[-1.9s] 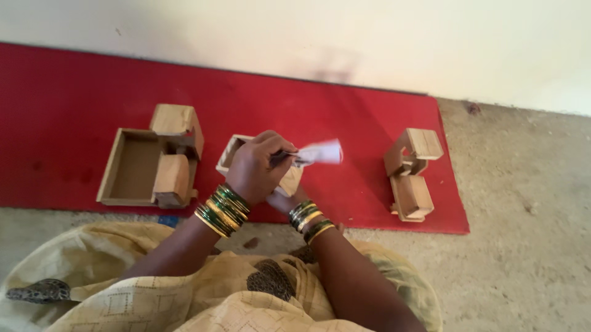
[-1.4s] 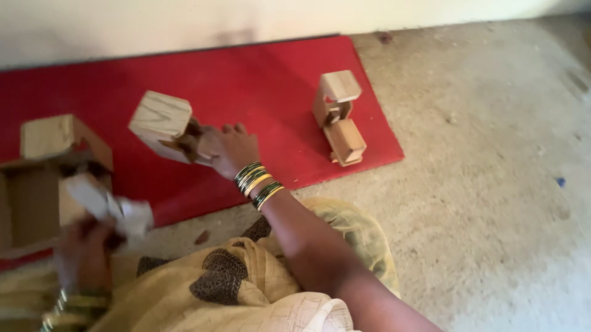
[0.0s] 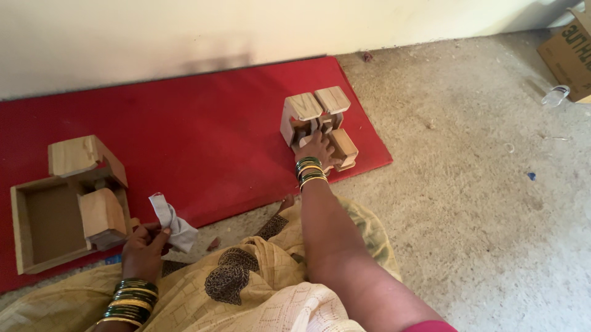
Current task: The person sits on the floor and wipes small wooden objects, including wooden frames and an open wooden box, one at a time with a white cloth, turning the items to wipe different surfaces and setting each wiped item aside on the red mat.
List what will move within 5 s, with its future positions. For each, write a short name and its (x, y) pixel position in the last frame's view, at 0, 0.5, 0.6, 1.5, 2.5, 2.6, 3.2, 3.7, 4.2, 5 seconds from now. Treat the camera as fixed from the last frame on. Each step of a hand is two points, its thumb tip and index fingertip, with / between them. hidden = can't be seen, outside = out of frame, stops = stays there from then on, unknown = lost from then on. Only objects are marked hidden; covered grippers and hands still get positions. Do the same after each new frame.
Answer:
wooden toy vehicle frame: (93, 188) (93, 188) (93, 188) (101, 181) (209, 165) stops
white cloth: (174, 223) (203, 221) (204, 220) hidden (225, 163) (225, 164) (238, 198) (223, 223) (199, 178) (214, 161)
left hand: (168, 228)/(167, 227) (216, 239)/(220, 224) (218, 232)/(222, 228) (132, 210)/(98, 206) (230, 211)/(196, 183) (230, 213)/(197, 183) (227, 215)/(199, 183) (223, 231)/(219, 223) (200, 191)/(202, 179) (219, 172)/(215, 163)
right hand: (301, 150)/(317, 134) (209, 255)/(193, 227) (222, 247)/(203, 224) (229, 254)/(231, 248) (231, 171)/(226, 165) (233, 173)/(226, 166) (238, 205)/(239, 205) (238, 207)/(232, 205) (222, 202)/(219, 184) (218, 210)/(215, 196)

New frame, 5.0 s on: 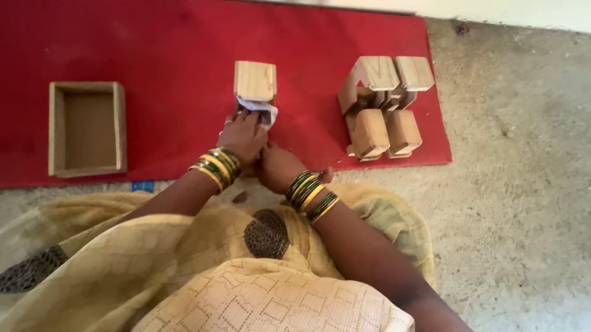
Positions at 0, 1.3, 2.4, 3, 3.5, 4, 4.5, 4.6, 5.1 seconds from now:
white cloth: (260, 110) hidden (254, 106) (251, 113) (250, 118) (229, 129) (220, 122) (220, 122) (212, 122)
left hand: (263, 124)/(260, 112) (266, 133)/(260, 116) (265, 132)/(263, 127) (260, 126)/(251, 108) (254, 120)/(246, 130) (224, 119)/(231, 133) (244, 128)/(239, 112) (244, 131)/(240, 112) (245, 129)/(243, 118)
right hand: (253, 164)/(252, 148) (252, 170)/(255, 165) (251, 169)/(255, 150) (251, 166)/(257, 154) (251, 164)/(250, 133) (252, 164)/(248, 133) (248, 168)/(249, 137) (247, 170)/(249, 139) (253, 179)/(253, 152)

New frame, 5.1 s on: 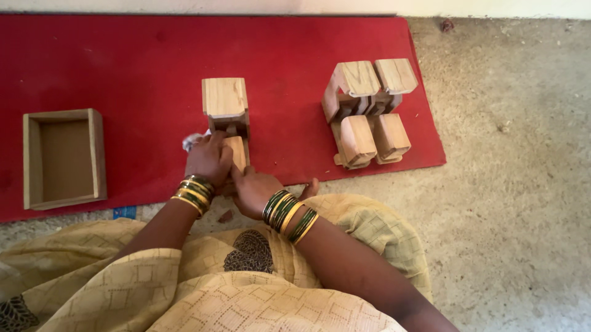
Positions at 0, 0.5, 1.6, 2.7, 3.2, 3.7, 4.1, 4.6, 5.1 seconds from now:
wooden toy vehicle frame: (228, 130) (228, 130) (225, 117) (229, 132) (227, 128) (235, 129) (234, 129) (230, 127) (235, 129)
white cloth: (192, 141) (209, 124) (241, 106) (204, 162) (239, 138) (260, 145) (254, 162) (224, 158) (233, 150)
left hand: (226, 146)/(224, 134) (246, 141)/(236, 117) (261, 137)/(257, 106) (199, 160)/(214, 172) (215, 169)/(217, 145) (236, 183)/(227, 167) (234, 180)/(219, 158) (237, 185)/(235, 179) (241, 201)/(237, 178)
right hand: (237, 197)/(237, 169) (236, 194)/(241, 168) (232, 193)/(231, 183) (235, 190)/(226, 156) (254, 149)/(251, 142) (260, 158)/(255, 148) (259, 181)/(263, 180) (222, 172)/(225, 137) (227, 171)/(237, 130)

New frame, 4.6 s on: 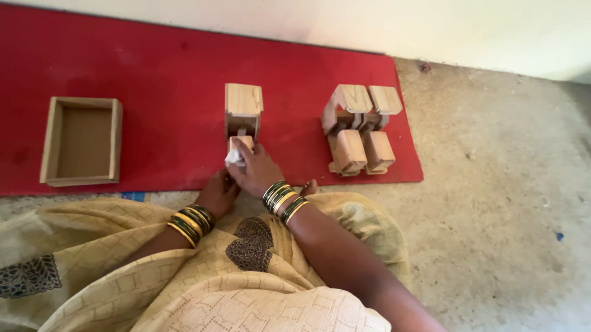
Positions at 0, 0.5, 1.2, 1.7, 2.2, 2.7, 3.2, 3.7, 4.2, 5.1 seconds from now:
wooden toy vehicle frame: (243, 127) (246, 130) (316, 120) stops
open wooden box: (83, 141) (83, 141) (83, 141) (83, 141) (83, 141) (83, 141) (104, 139) (212, 129) (237, 131) (227, 129)
white cloth: (234, 155) (241, 149) (303, 132) (297, 124) (275, 145) (302, 139) (263, 161) (243, 125) (295, 103) (225, 118)
left hand: (241, 181)/(239, 177) (244, 196)/(241, 176) (237, 214)/(239, 202) (230, 232)/(233, 215) (236, 250)/(236, 228) (163, 166)/(145, 148) (143, 147)/(131, 144) (195, 118)/(208, 132) (214, 122)/(226, 137) (217, 128)/(222, 136)
right hand: (231, 167)/(236, 136) (234, 167)/(246, 132) (298, 137)/(311, 122) (302, 133)/(304, 123) (276, 141)/(273, 147) (309, 133)/(306, 129) (266, 160)/(259, 141) (246, 134)/(246, 120) (294, 106)/(292, 90) (242, 117)/(232, 106)

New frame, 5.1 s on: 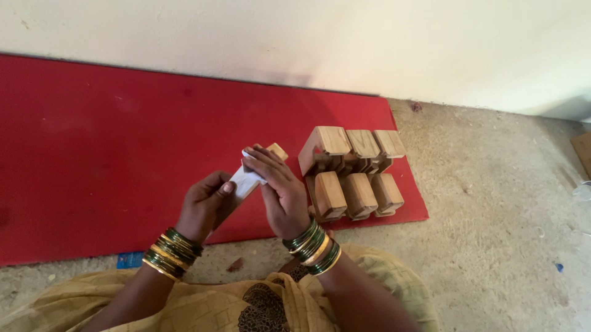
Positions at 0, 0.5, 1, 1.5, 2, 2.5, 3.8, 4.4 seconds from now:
wooden toy vehicle frame: (387, 171) (387, 171) (387, 171) (387, 171) (387, 171) (387, 171) (389, 167) (375, 112)
open wooden box: (244, 184) (239, 183) (254, 197) (258, 201) (230, 173) (242, 192) (145, 196) (144, 197)
white cloth: (247, 177) (280, 160) (303, 148) (259, 157) (233, 211) (236, 207) (382, 179) hidden
left hand: (229, 181)/(234, 189) (183, 176)/(206, 164) (225, 196)/(221, 172) (240, 211)/(240, 168) (216, 180)/(196, 152) (223, 183)/(214, 167) (153, 180)/(131, 168) (189, 172)/(160, 155)
right hand: (265, 176)/(254, 164) (278, 172)/(263, 162) (313, 150)/(313, 140) (263, 186)/(251, 170) (236, 216)/(230, 215) (244, 211)/(234, 206) (371, 178)/(392, 170) (374, 139)/(377, 118)

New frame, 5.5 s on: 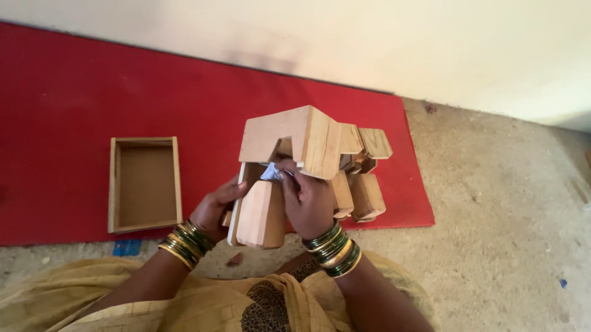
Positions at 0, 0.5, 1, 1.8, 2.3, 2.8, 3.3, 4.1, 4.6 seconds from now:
wooden toy vehicle frame: (279, 172) (276, 169) (266, 153) (264, 159) (265, 159) (265, 160) (269, 163) (249, 146) (237, 140)
white cloth: (272, 172) (256, 170) (271, 153) (261, 158) (264, 164) (254, 166) (256, 163) (259, 158) (258, 174)
left hand: (244, 183)/(258, 174) (241, 181)/(257, 172) (231, 174)/(250, 174) (230, 177)/(250, 183) (232, 178)/(252, 186) (231, 180)/(249, 185) (237, 182)/(255, 180) (221, 169)/(258, 174) (213, 165)/(241, 162)
right hand: (287, 176)/(281, 168) (272, 179)/(271, 181) (293, 168)/(283, 155) (260, 185)/(269, 162) (264, 185)/(266, 156) (262, 179)/(257, 166) (273, 171)/(263, 168) (269, 176)/(267, 159) (260, 185)/(261, 179)

